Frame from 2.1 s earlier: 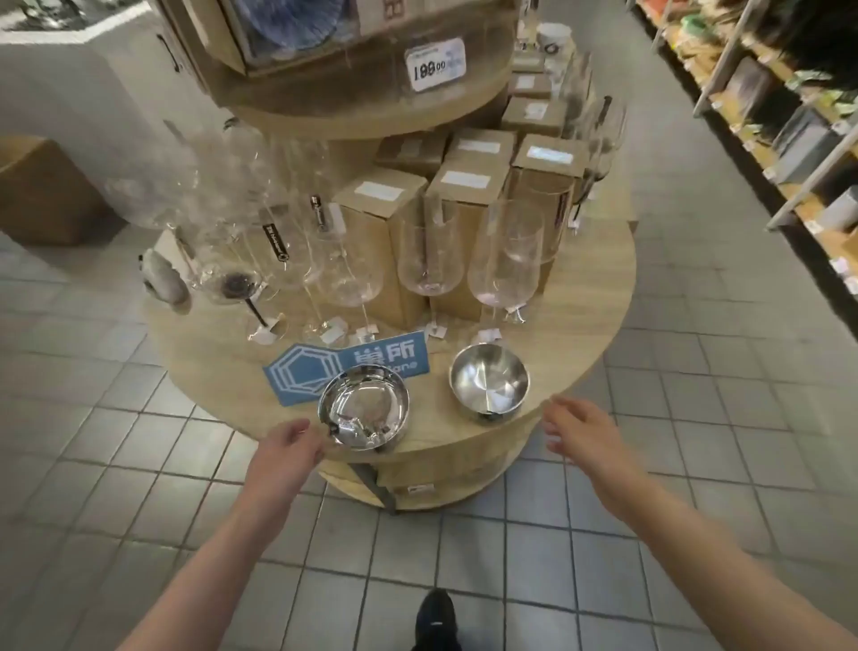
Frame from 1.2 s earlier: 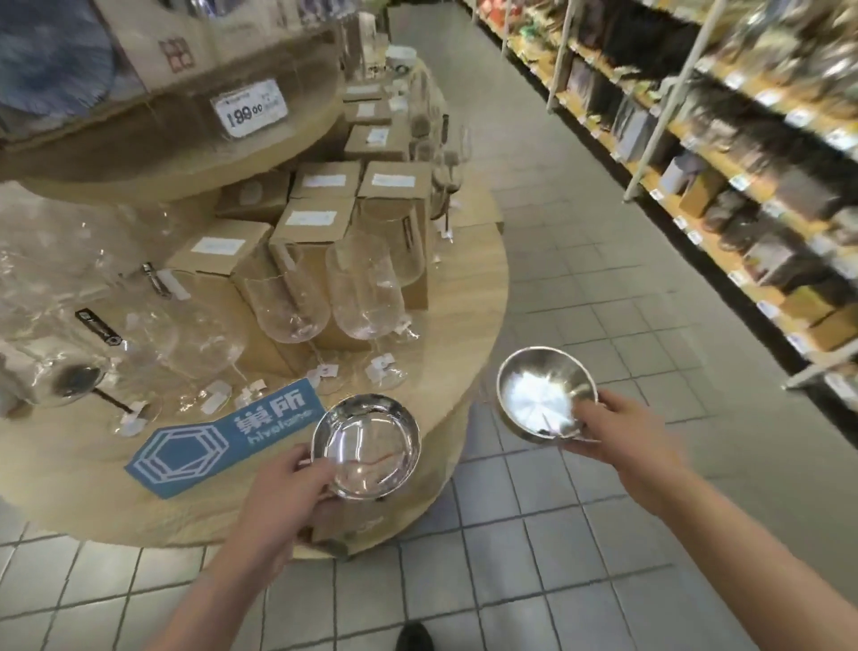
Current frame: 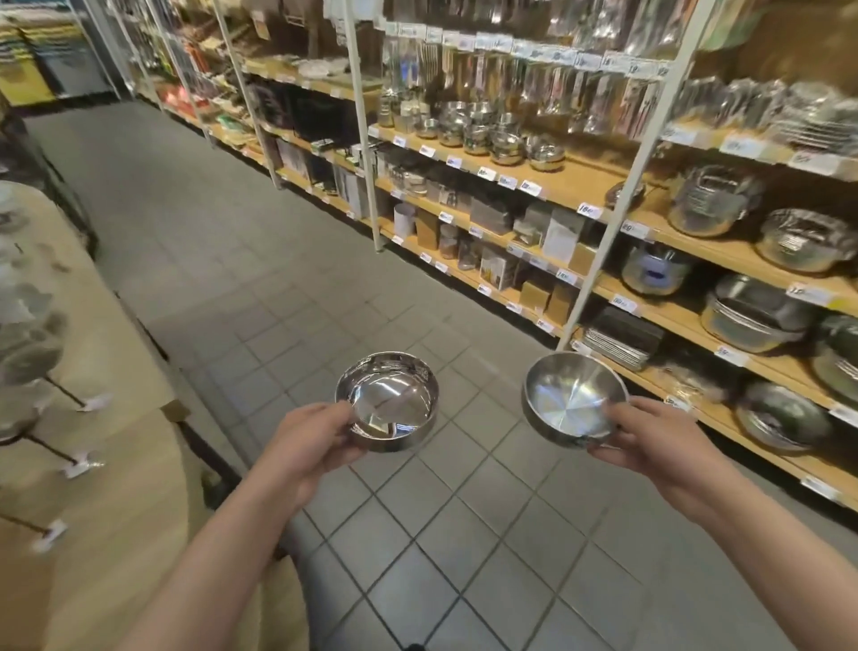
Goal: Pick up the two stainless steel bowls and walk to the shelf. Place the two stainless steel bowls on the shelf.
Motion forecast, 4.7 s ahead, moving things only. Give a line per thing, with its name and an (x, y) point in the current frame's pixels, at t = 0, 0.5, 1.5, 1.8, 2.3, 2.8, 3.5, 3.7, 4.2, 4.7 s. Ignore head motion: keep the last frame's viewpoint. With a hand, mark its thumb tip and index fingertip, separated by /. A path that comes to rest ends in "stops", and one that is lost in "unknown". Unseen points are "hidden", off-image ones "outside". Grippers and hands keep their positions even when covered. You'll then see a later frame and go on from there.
polished straight-sided steel bowl: (386, 400) (396, 274) (422, 134) (453, 131) (506, 138) (522, 163) (536, 169) stops
brushed steel bowl: (575, 399) (516, 269) (501, 143) (520, 143) (560, 148) (570, 167) (587, 179) (587, 177) (581, 172) (579, 173)
left hand: (356, 419)/(364, 418) (371, 286)/(375, 286) (410, 146)/(414, 139) (441, 139)/(444, 138) (493, 143)/(492, 141) (509, 167)/(510, 165) (524, 171)/(527, 172) (529, 167)/(530, 172) (524, 167)/(525, 168) (514, 163)/(517, 168)
right hand: (600, 414)/(590, 414) (534, 285)/(530, 286) (512, 156)/(511, 160) (529, 156)/(527, 160) (566, 161)/(565, 163) (574, 180)/(575, 179) (589, 190)/(589, 191) (589, 187)/(592, 187) (583, 183)/(587, 183) (582, 186)/(582, 184)

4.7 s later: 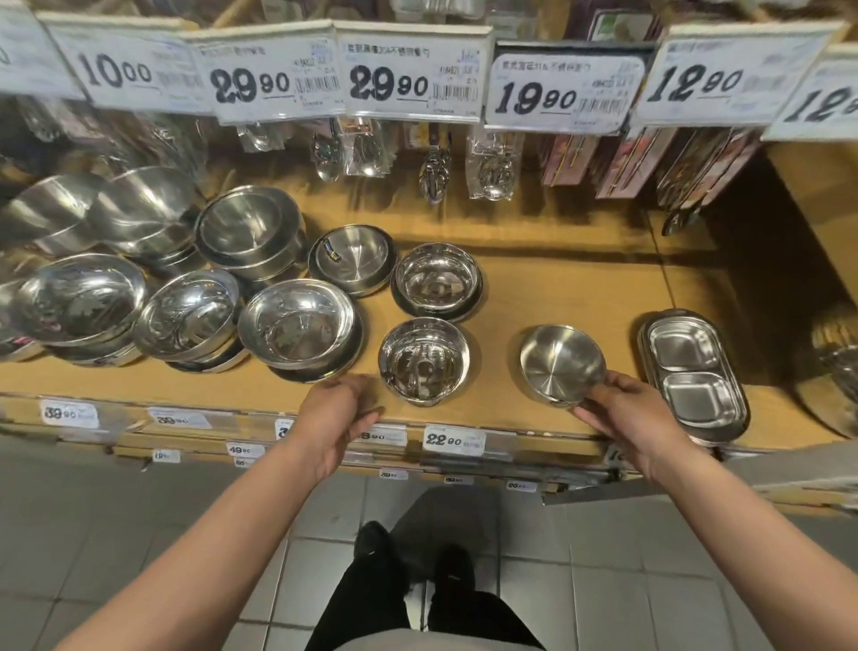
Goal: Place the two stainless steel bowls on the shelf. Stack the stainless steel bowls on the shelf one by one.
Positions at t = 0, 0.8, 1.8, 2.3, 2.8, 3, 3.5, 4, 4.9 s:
polished straight-sided steel bowl: (424, 360) (443, 357) (436, 352) (433, 352) (437, 356) stops
polished straight-sided steel bowl: (437, 278) (437, 278) (437, 278) (437, 278) (437, 278) (437, 278) (437, 278) (441, 271) (458, 263)
wide-rimmed steel bowl: (296, 323) (296, 323) (296, 323) (296, 323) (296, 323) (296, 323) (296, 323) (301, 323) (299, 301)
left hand: (365, 384)/(374, 378) (422, 381)/(427, 384) (406, 365)/(404, 360) (407, 372)/(407, 366) (408, 368)/(405, 368) (394, 359)/(393, 364) (280, 336)/(289, 337) (250, 336)/(244, 325) (260, 328)/(246, 311)
right hand: (580, 390)/(575, 379) (572, 386)/(569, 374) (571, 371)/(568, 357) (577, 380)/(574, 366) (590, 383)/(588, 373) (608, 371)/(612, 361) (519, 314)/(517, 307) (457, 267)/(463, 274) (484, 276)/(487, 250)

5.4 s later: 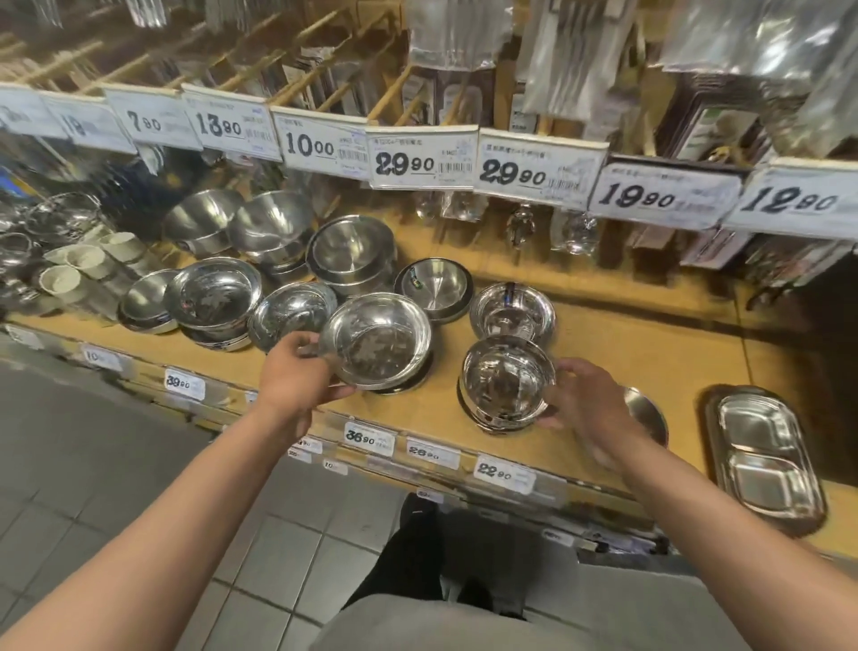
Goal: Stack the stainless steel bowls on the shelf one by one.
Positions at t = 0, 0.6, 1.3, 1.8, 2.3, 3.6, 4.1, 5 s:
wide-rimmed steel bowl: (375, 340) (368, 356) (387, 333) (521, 337) (625, 363) (515, 309) stops
polished straight-sided steel bowl: (393, 349) (393, 349) (393, 349) (393, 349) (393, 349) (393, 349) (389, 348) (416, 323)
left hand: (341, 363)/(331, 343) (329, 381)/(316, 356) (353, 353)/(349, 335) (474, 352)/(474, 323) (544, 343)/(543, 335) (370, 351)/(375, 342) (364, 372)/(353, 359) (408, 346)/(406, 345)
right hand: (533, 390)/(539, 365) (529, 390)/(535, 365) (541, 370)/(547, 371) (637, 392)/(625, 388) (658, 388)/(657, 373) (557, 316)/(562, 328) (543, 367)/(547, 370) (524, 379)/(528, 378)

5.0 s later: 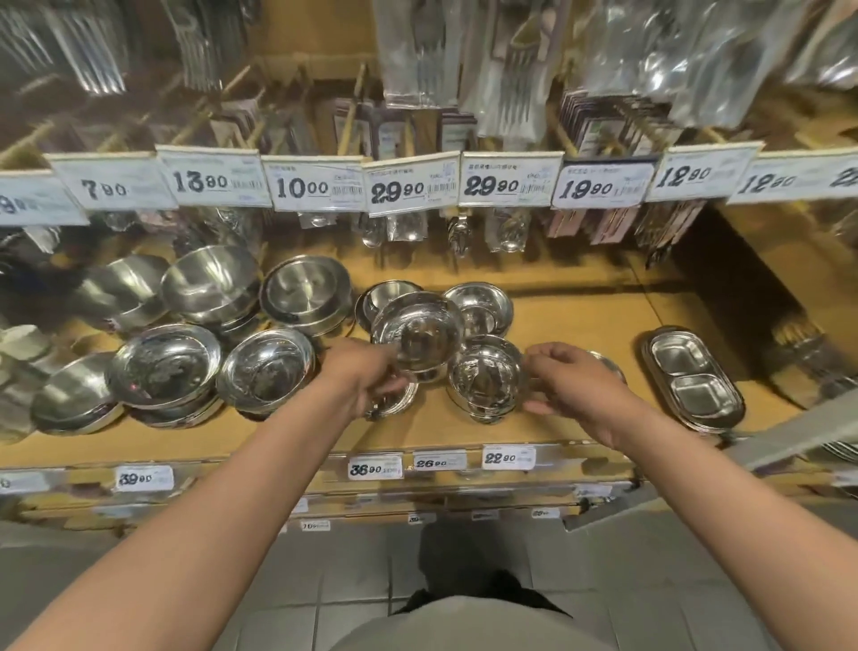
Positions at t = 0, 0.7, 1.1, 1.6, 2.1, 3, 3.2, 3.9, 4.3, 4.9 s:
polished straight-sided steel bowl: (417, 334) (497, 350) (501, 349) (494, 358) (493, 356) (488, 357) stops
left hand: (402, 362)/(399, 362) (457, 353)/(459, 354) (461, 356)/(459, 356) (456, 371)/(452, 364) (449, 366)/(456, 365) (448, 361)/(448, 368) (448, 358)/(445, 363) (450, 365)/(447, 363) (447, 362)/(444, 362) (444, 357)/(447, 359)
right hand: (518, 360)/(516, 360) (521, 337)/(513, 328) (528, 343)/(537, 346) (517, 350)/(522, 348) (514, 352)/(521, 344) (517, 359)/(518, 345) (517, 363)/(514, 345) (515, 349)/(513, 343) (508, 349)/(506, 348) (507, 354)/(499, 349)

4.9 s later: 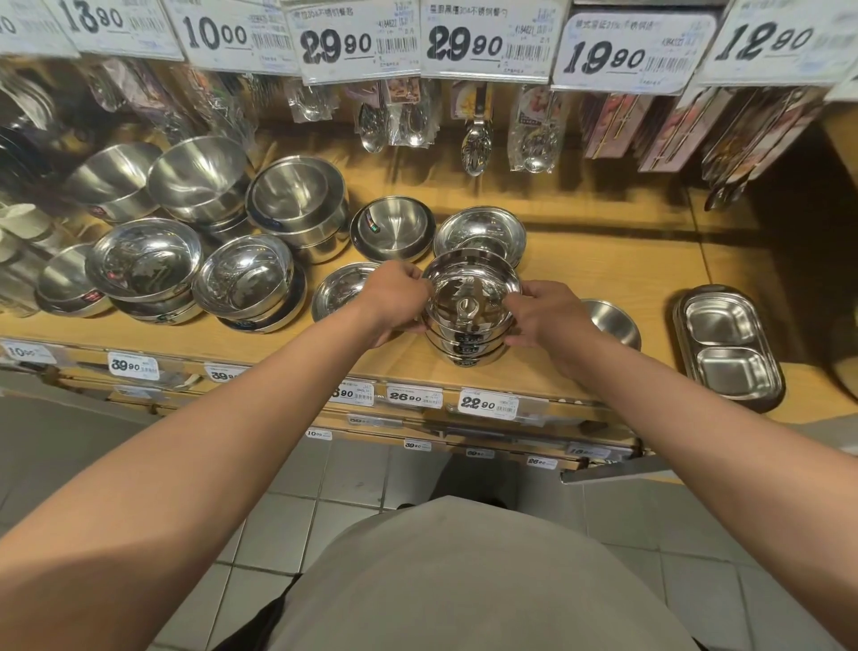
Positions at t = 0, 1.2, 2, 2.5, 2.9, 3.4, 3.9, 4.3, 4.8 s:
wide-rimmed steel bowl: (350, 297) (350, 297) (350, 297) (350, 297) (363, 305) (351, 324) (360, 316) stops
left hand: (428, 287)/(431, 289) (424, 284)/(429, 293) (293, 282)/(306, 289) (271, 337)/(275, 339) (266, 347)/(274, 348) (318, 348)/(312, 345) (329, 337)/(320, 333) (348, 299)/(340, 286) (334, 316)/(333, 309)
right hand: (502, 292)/(495, 287) (504, 308)/(503, 302) (428, 279)/(426, 259) (368, 340)/(373, 348) (374, 333)/(383, 331) (369, 354)/(373, 339) (416, 376)/(412, 371) (558, 289)/(545, 288) (517, 250)/(518, 254)

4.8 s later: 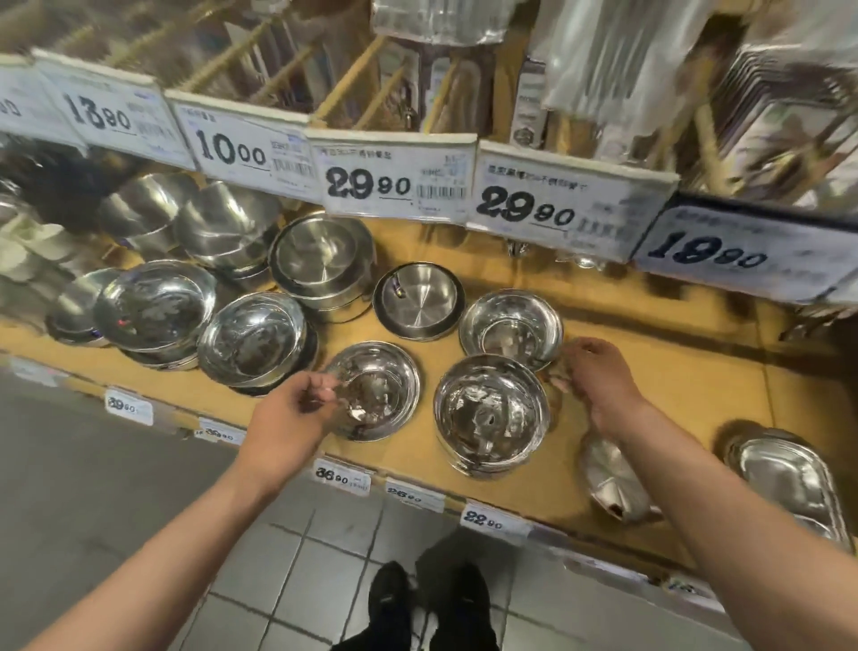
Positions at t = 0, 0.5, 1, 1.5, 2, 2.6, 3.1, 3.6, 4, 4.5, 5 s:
wide-rimmed steel bowl: (511, 330) (554, 329) (626, 330) (417, 343) (239, 355) (309, 378) (342, 395) (334, 396) (334, 396) hidden hidden
wide-rimmed steel bowl with black label: hidden (555, 338) (625, 344) (415, 364) (213, 363) (173, 344) (198, 351) (205, 368) (233, 378) (261, 447) (338, 386)
left hand: (338, 404)/(339, 396) (336, 404)/(343, 396) (326, 367)/(335, 370) (334, 307)/(377, 344) (167, 325)/(209, 340) (129, 343)/(155, 333) (159, 352)/(178, 335) (166, 371)/(183, 354) (197, 386)/(219, 368) (232, 383)/(243, 385) (306, 381)/(311, 393)
right hand: (552, 351)/(553, 356) (578, 350)/(577, 350) (644, 360)/(643, 373) (460, 387)/(453, 391) (286, 373)/(287, 372) (354, 396)/(348, 398) (364, 414)/(374, 419) (361, 427)/(348, 443) (296, 415)/(300, 434) (321, 427)/(317, 450) (330, 431)/(341, 425)

